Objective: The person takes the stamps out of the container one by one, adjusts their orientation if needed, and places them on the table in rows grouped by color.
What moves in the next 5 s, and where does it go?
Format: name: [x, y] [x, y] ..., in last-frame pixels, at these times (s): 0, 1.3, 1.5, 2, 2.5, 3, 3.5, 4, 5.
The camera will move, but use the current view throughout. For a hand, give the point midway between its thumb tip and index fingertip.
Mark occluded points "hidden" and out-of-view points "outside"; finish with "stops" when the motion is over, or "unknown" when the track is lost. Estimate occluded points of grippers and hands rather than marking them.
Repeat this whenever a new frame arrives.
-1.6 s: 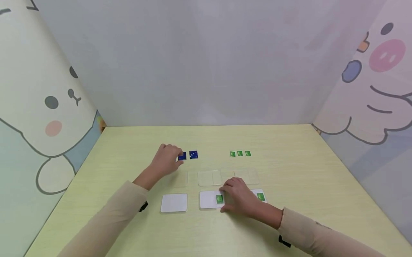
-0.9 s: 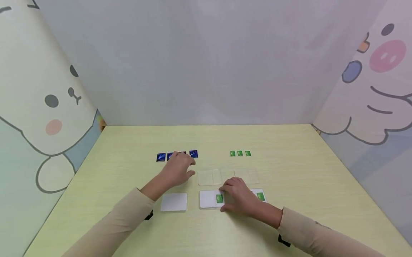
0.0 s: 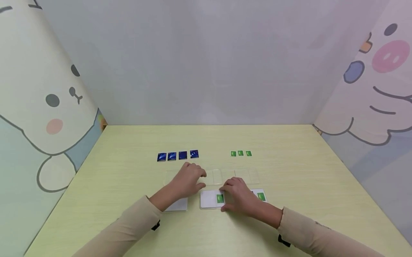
green stamp: [220, 198] [220, 198] [220, 198] [220, 198] [220, 198] [217, 196] [215, 195] [213, 195] [210, 192]
left hand: [206, 184] [216, 200] [216, 201] [218, 201] [219, 200] [217, 199] [215, 198] [212, 194] [210, 192]

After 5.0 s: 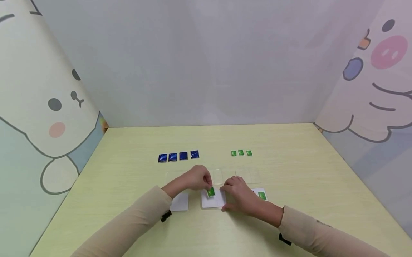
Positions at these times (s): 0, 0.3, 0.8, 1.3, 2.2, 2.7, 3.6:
green stamp: [210, 192] [209, 190] [207, 187] [205, 185] [210, 176] [213, 171] [220, 160]
left hand: [210, 192] [209, 190] [207, 187] [205, 184] [209, 176] [212, 170] [220, 159]

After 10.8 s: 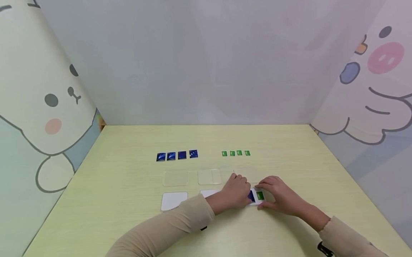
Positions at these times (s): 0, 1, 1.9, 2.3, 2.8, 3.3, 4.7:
dark blue stamp: [250, 196] [251, 196] [248, 194] [247, 194] [244, 194] [238, 192] [215, 189]
left hand: [250, 199] [252, 198] [248, 194] [244, 191] [244, 192] [238, 191] [210, 182]

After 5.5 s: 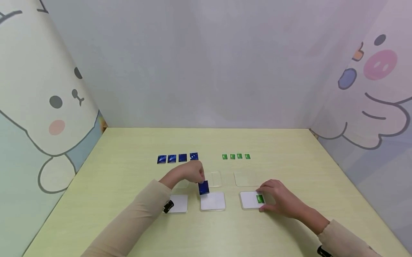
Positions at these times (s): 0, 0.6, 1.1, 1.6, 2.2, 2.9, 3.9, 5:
dark blue stamp: [203, 188] [199, 187] [192, 185] [184, 181] [171, 176] [162, 170] [150, 163] [153, 159]
left hand: [200, 185] [197, 185] [189, 183] [181, 178] [168, 174] [157, 169] [145, 162] [147, 155]

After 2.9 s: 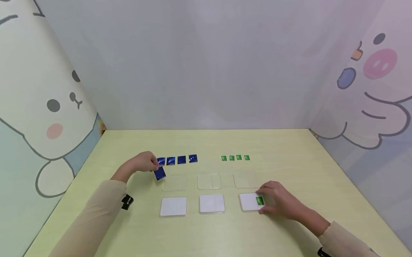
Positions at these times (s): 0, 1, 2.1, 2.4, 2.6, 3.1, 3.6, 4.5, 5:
dark blue stamp: [160, 173] [148, 166] [151, 162] stops
left hand: [155, 171] [144, 164] [146, 158] [146, 158] [146, 158] [156, 156] [172, 155] [203, 168] [218, 176]

